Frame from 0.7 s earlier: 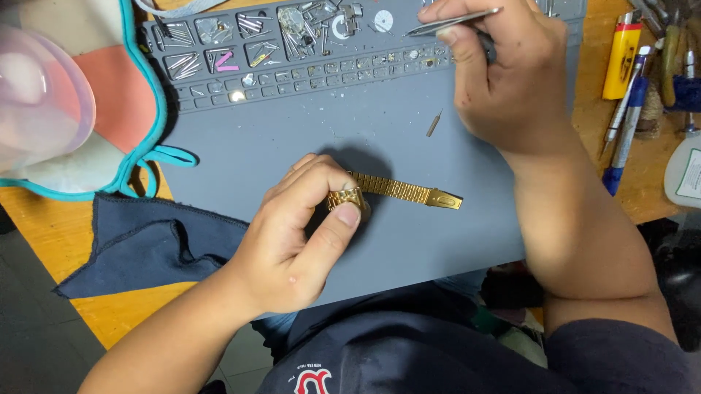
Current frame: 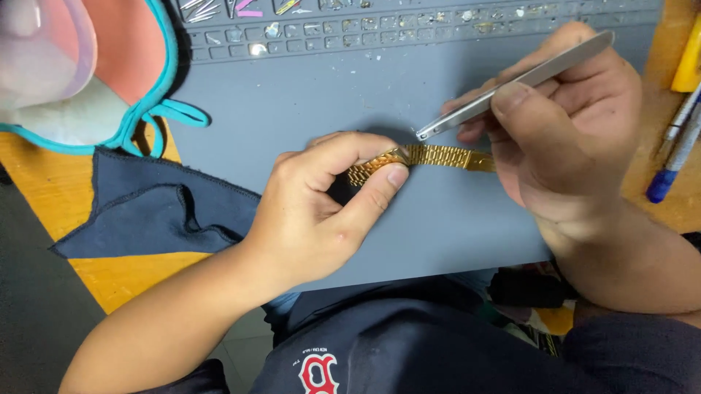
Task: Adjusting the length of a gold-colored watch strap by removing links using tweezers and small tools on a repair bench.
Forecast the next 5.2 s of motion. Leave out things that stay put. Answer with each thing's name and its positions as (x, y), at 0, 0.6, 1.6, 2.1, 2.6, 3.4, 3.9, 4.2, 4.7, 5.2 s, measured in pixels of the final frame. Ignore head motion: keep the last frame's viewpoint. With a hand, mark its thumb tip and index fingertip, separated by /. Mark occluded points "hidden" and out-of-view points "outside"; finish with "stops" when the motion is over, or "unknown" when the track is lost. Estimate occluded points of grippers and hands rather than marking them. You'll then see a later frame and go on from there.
gold watch with metal link strap: (396, 159) (393, 158) (394, 157) (395, 157) (396, 156) (395, 133) (396, 125) (398, 128) (397, 132) (398, 138)
steel tweezers: (515, 85) (503, 104) (504, 107) (505, 107) (507, 106) outside outside outside outside outside
left hand: (398, 169)/(398, 163) (401, 170)/(399, 160) (401, 170)/(401, 155) (401, 170)/(401, 155) (400, 169)/(400, 154) (395, 152)/(397, 141) (397, 145)/(399, 135) (400, 148)/(401, 137) (399, 151)/(400, 141) (398, 157)/(397, 137)
right hand: (502, 93)/(509, 96) (486, 116)/(505, 111) (486, 117)/(499, 112) (486, 119)/(490, 116) (484, 118)/(496, 116) (539, 8)/outside outside outside outside outside

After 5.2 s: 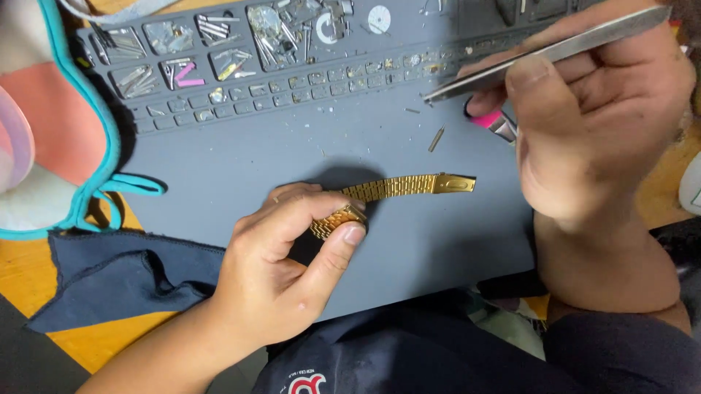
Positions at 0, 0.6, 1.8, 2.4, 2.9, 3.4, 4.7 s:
gold watch with metal link strap: (350, 210) (358, 221) (353, 224) (354, 221) (341, 221) (343, 221) (358, 240)
steel tweezers: (545, 55) (460, 160) (454, 169) (473, 165) (459, 173) (461, 173) (461, 207)
left hand: (352, 231)/(349, 208) (361, 237)/(361, 219) (357, 240)/(358, 222) (356, 240)/(357, 222) (344, 235)/(348, 228) (347, 236)/(351, 229) (381, 253)/(355, 221)
right hand: (520, 58)/(516, 60) (445, 167)/(457, 167) (440, 170)/(456, 168) (457, 163)/(470, 161) (443, 177)/(453, 177) (445, 179)/(456, 176) (440, 208)/(454, 199)

